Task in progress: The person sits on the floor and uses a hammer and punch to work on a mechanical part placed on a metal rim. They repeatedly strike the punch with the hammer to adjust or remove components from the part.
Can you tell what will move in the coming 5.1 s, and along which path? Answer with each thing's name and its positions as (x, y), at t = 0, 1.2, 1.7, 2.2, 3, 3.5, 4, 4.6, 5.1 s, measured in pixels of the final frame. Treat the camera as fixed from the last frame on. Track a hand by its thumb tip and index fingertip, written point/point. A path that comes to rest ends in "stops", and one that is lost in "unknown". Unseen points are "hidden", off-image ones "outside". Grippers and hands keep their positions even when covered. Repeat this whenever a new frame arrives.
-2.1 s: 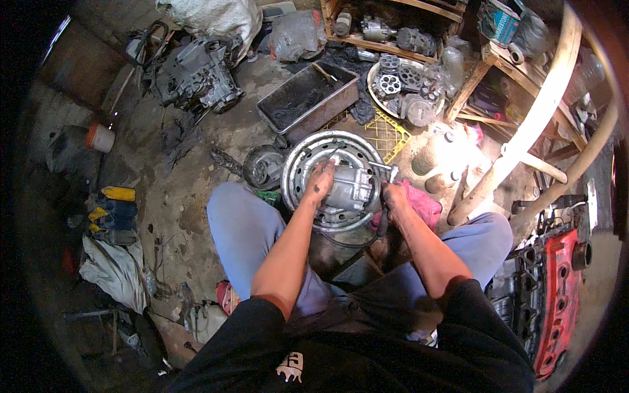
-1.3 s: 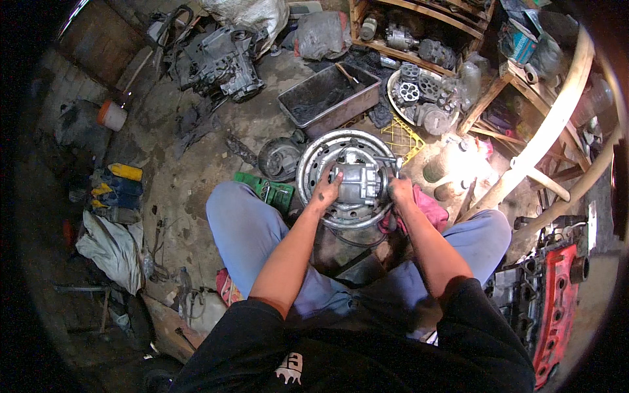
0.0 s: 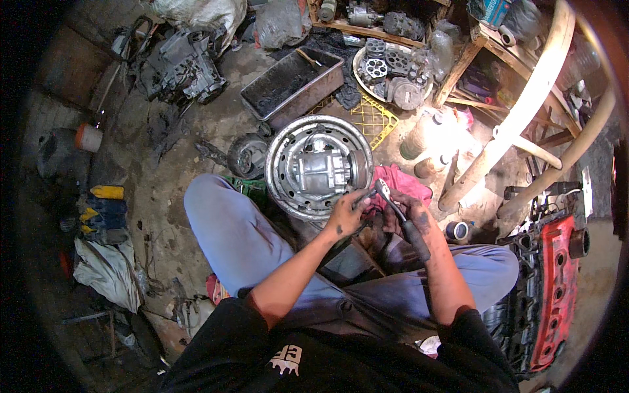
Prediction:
ratchet wrench with black handle: (403, 218) (389, 177) (387, 178) (391, 172) (381, 149) (384, 205) (375, 147) (386, 183) (390, 203)
left hand: (370, 200)/(368, 189) (319, 175)/(310, 164) (336, 192)/(324, 158) (336, 192)/(324, 158) (339, 192)/(326, 158) (340, 189)/(325, 160) (337, 185)/(325, 160) (352, 183)/(360, 183) (358, 183)/(363, 185)
right hand: (395, 197)/(381, 191) (384, 168)/(383, 172) (378, 169)/(378, 171) (381, 164)/(383, 177) (373, 148)/(378, 156) (378, 192)/(375, 185) (369, 149)/(373, 155) (379, 184)/(380, 180) (393, 218)/(389, 203)

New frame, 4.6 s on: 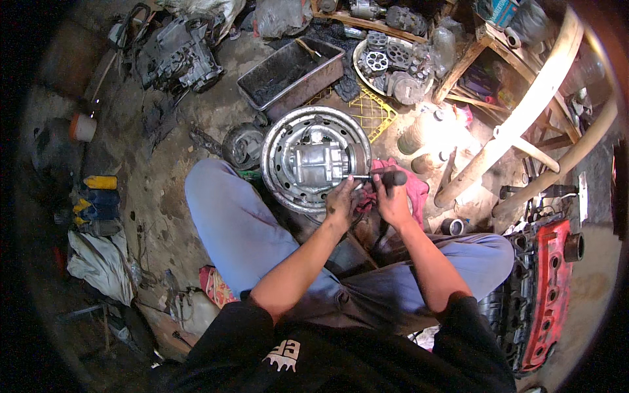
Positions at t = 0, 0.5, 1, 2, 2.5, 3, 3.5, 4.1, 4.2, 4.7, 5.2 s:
ratchet wrench with black handle: (384, 178) (387, 198) (384, 169) (375, 171) (381, 148) (380, 139) (377, 142) (375, 147) (375, 145) (387, 184) (377, 141)
right hand: (377, 179)/(378, 174) (390, 213)/(387, 198) (387, 181)/(384, 166) (382, 185)/(373, 158) (380, 143)/(386, 140) (377, 130)/(382, 129) (374, 130)/(377, 129) (372, 129)/(370, 136) (372, 129)/(373, 132) (393, 194)/(384, 176) (375, 130)/(384, 116)

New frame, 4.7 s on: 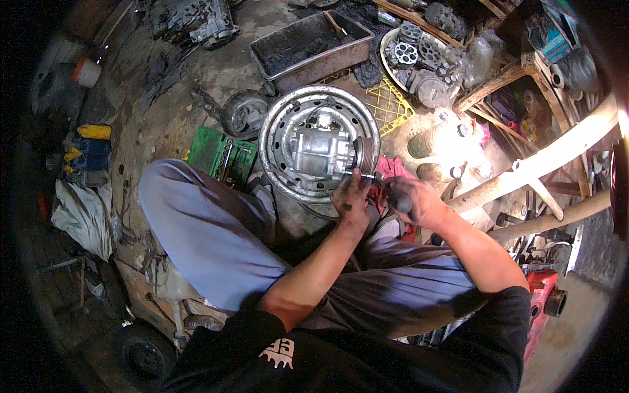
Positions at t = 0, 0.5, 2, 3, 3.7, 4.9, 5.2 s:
ratchet wrench with black handle: (391, 190) (390, 141) (393, 153) (389, 137) (390, 139) (393, 150) (391, 201)
right hand: (395, 203)/(391, 183) (392, 129)/(403, 115) (398, 156)/(404, 125) (392, 123)/(401, 104) (389, 125)/(393, 122) (399, 143)/(409, 127) (404, 225)/(392, 204)

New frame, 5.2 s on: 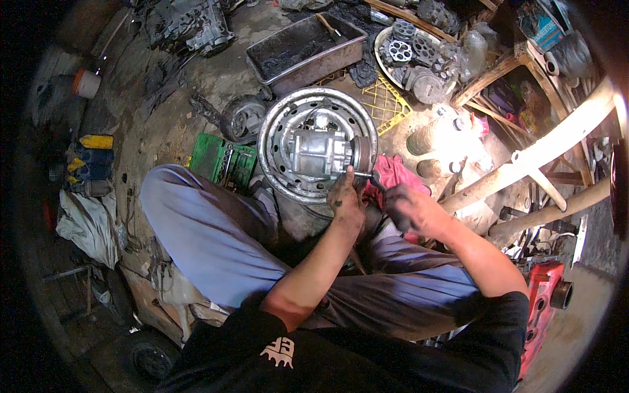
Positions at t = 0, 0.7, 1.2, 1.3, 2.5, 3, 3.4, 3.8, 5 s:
ratchet wrench with black handle: (390, 199) (395, 160) (388, 141) (383, 137) (381, 177) (383, 149) (386, 151) (387, 141) (382, 140)
right hand: (403, 223)/(390, 202) (399, 162)/(403, 147) (391, 137)/(397, 124) (383, 128)/(387, 122) (390, 194)/(386, 186) (380, 150)/(378, 154) (382, 153)/(380, 157) (381, 146)/(380, 149) (376, 149)/(378, 152)

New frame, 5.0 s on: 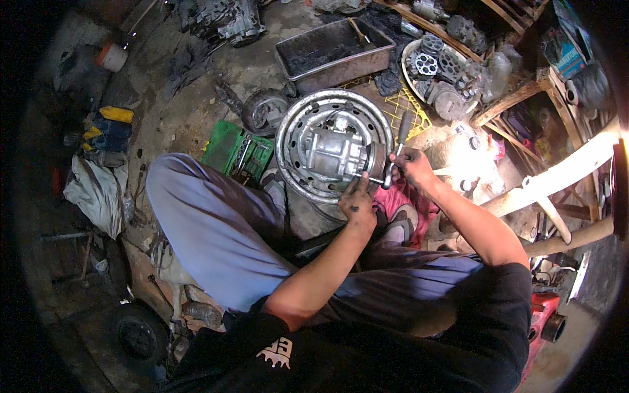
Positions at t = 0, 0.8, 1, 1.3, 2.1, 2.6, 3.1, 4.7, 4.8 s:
ratchet wrench with black handle: (398, 149) (405, 158) (395, 205) (399, 151) (399, 150) (406, 154) (392, 208) (475, 172) (453, 174)
right hand: (391, 157)/(394, 160) (394, 174)/(397, 168) (400, 205)/(395, 194) (393, 155)/(393, 158) (393, 154)/(394, 158) (396, 173)/(395, 166) (400, 203)/(393, 195) (462, 166)/(464, 165) (440, 169)/(438, 169)

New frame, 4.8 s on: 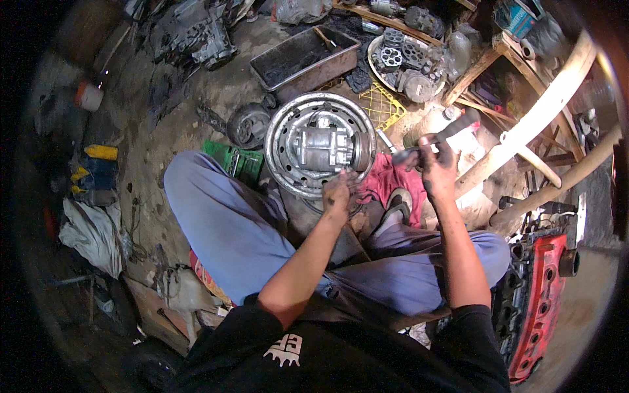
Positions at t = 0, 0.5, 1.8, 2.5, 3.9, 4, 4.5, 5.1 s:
ratchet wrench with black handle: (433, 140) (367, 124) (333, 135) (334, 135) (338, 137) (335, 137) (340, 136) (340, 135)
left hand: (342, 168)/(351, 172) (326, 102)/(319, 127) (305, 110)/(303, 126) (305, 110)/(304, 126) (309, 112)/(310, 131) (305, 114)/(307, 131) (309, 114)/(313, 131) (310, 113)/(312, 130)
right hand: (421, 139)/(419, 139) (370, 136)/(362, 126) (347, 161)/(345, 163) (347, 162)/(345, 164) (352, 160)/(349, 168) stops

